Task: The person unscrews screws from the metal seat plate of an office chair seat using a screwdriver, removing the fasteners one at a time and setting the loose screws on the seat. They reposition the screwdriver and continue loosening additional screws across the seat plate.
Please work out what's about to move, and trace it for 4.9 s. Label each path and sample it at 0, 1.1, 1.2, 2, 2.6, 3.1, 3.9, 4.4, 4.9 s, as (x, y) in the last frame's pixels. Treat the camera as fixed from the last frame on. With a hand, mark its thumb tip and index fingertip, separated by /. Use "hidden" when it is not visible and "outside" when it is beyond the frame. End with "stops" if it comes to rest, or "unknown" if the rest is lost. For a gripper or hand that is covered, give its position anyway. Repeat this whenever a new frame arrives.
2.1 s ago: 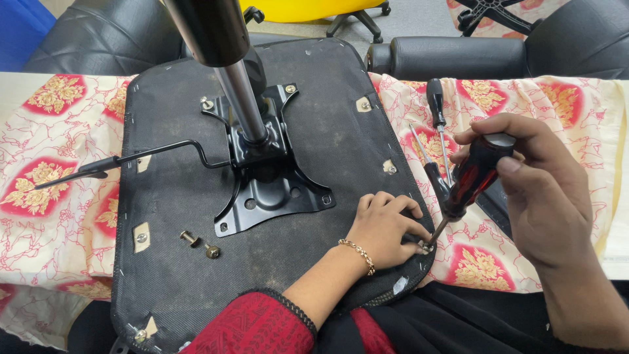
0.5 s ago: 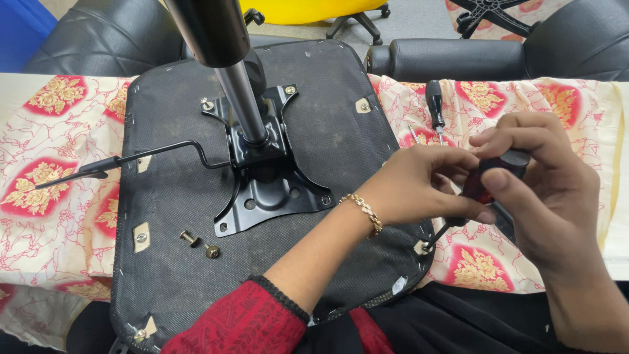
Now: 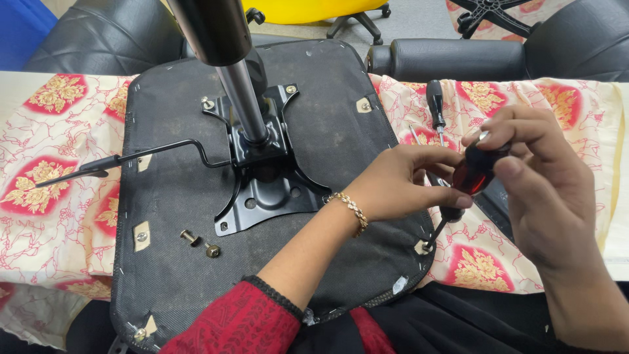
left hand: (459, 207)/(462, 173) (464, 215)/(459, 186) (471, 219)/(458, 193) (488, 209)/(481, 194) (474, 213)/(483, 176) (474, 216)/(472, 172) (484, 223)/(478, 182) (481, 220)/(471, 182) (480, 226)/(478, 181)
right hand: (501, 163)/(493, 140) (473, 169)/(472, 150) (468, 169)/(469, 147) (515, 168)/(476, 147) (515, 171)/(491, 143) (515, 177)/(491, 148) (473, 175)/(472, 145) (470, 171)/(475, 142) (471, 181)/(475, 146)

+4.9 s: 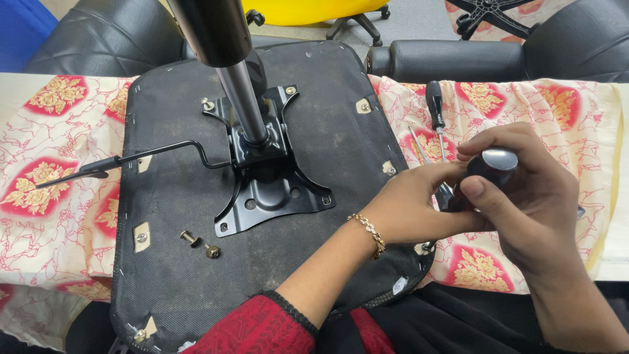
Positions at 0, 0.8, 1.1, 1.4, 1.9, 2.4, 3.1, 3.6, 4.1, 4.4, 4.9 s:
red and black screwdriver: (468, 199) (460, 195) (465, 191) (464, 192) (468, 198) (472, 200) (471, 195) (490, 186) (441, 192) (439, 179) (481, 159)
small metal screw: (428, 248) (429, 249) (427, 249) (429, 249) (429, 249) (430, 249) (429, 249) (336, 227) (180, 263) stops
left hand: (479, 225)/(477, 182) (476, 221)/(475, 200) (483, 223)/(470, 179) (428, 261)/(442, 226) (428, 258)/(427, 242) (425, 252)/(438, 240) (432, 261)/(429, 243) (341, 239)/(338, 223) (189, 265)/(179, 256) (190, 267)/(177, 250) (301, 222)/(302, 210)
right hand: (470, 181)/(473, 146) (483, 176)/(482, 131) (464, 176)/(484, 127) (506, 168)/(497, 123) (468, 174)/(492, 134) (477, 173)/(509, 144) (516, 172)/(500, 133) (543, 149)/(538, 147) (485, 146)/(468, 156) (477, 151)/(469, 138) (477, 156)/(526, 121)

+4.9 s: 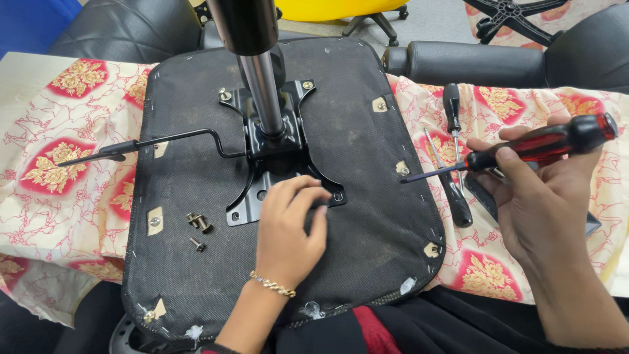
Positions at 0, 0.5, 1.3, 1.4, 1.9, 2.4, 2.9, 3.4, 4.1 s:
red and black screwdriver: (508, 153) (491, 142) (479, 141) (477, 141) (461, 126) stops
left hand: (321, 210)/(324, 198) (386, 224)/(387, 184) (387, 227)/(385, 189) (387, 228)/(385, 190) unknown
right hand: (504, 150)/(556, 117) (479, 146)/(528, 125) (465, 143)/(508, 127) (463, 143)/(506, 119) (444, 125)/(467, 103) (436, 121)/(457, 98) (439, 125)/(452, 96) (427, 110)/(452, 116) (430, 117)/(435, 99)

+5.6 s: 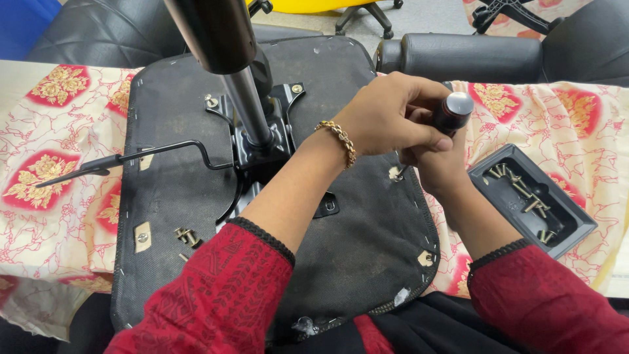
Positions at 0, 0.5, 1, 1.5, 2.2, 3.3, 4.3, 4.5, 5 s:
red and black screwdriver: (432, 136) (429, 132) (417, 127) (422, 117) (422, 122) (445, 127) (443, 128) (447, 131) (436, 133)
left hand: (443, 147)/(455, 108) (459, 140)/(424, 113) (442, 143)/(407, 103) (435, 126)/(427, 87) (440, 137)/(427, 95) (471, 134)/(462, 87) (449, 134)/(463, 88) (460, 152)/(466, 101) (475, 150)/(449, 105)
right hand: (403, 129)/(413, 121) (405, 134)/(403, 123) (402, 144)/(416, 118) (406, 141)/(419, 111) (412, 142)/(427, 115) (426, 150)/(451, 102) (432, 144)/(441, 105) (434, 140)/(445, 117) (432, 156)/(445, 119)

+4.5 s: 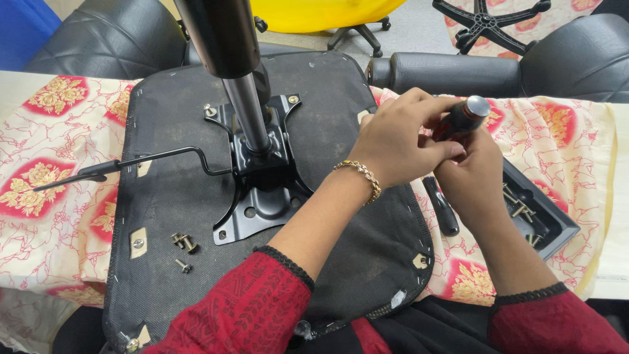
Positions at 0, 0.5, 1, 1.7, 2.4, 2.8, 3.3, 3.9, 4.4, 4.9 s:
red and black screwdriver: (441, 135) (432, 137) (441, 138) (442, 130) (440, 130) (438, 127) (437, 129) stops
left hand: (455, 154)/(459, 106) (468, 152)/(443, 110) (466, 155)/(439, 121) (402, 178)/(394, 167) (401, 186)/(389, 168) (408, 196)/(383, 176) (407, 175)/(397, 159) (450, 147)/(431, 127) (436, 147)/(425, 122) (435, 141)/(438, 115)
right hand: (429, 144)/(439, 122) (428, 158)/(439, 124) (426, 150)/(443, 118) (433, 135)/(457, 107) (428, 132)/(444, 102) (437, 137)/(474, 83) (444, 117)/(474, 70) (448, 121)/(458, 83) (449, 117)/(451, 82) (453, 110)/(455, 76)

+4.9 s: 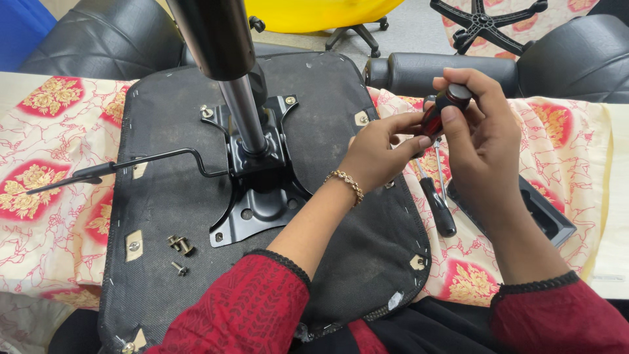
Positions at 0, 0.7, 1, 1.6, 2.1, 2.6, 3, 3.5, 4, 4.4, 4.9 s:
red and black screwdriver: (429, 128) (435, 126) (433, 128) (424, 134) (424, 134) (422, 135) (430, 132) (437, 139) (436, 149) (418, 138) (423, 140)
left hand: (431, 142)/(434, 116) (435, 137)/(432, 117) (435, 143)/(432, 117) (424, 146)/(430, 112) (423, 151)/(432, 107) (426, 161)/(420, 136) (359, 106)/(367, 100) (366, 131)/(374, 124) (374, 167)/(384, 158) (376, 199)/(391, 176) (386, 193)/(389, 181)
right hand: (449, 112)/(450, 77) (459, 109)/(470, 78) (447, 99)/(458, 78) (426, 109)/(434, 86) (452, 115)/(432, 96) (433, 111)/(427, 89) (440, 110)/(443, 88) (470, 108)/(474, 102) (489, 69)/(499, 131) (413, 95)/(410, 83) (431, 97)/(440, 118)

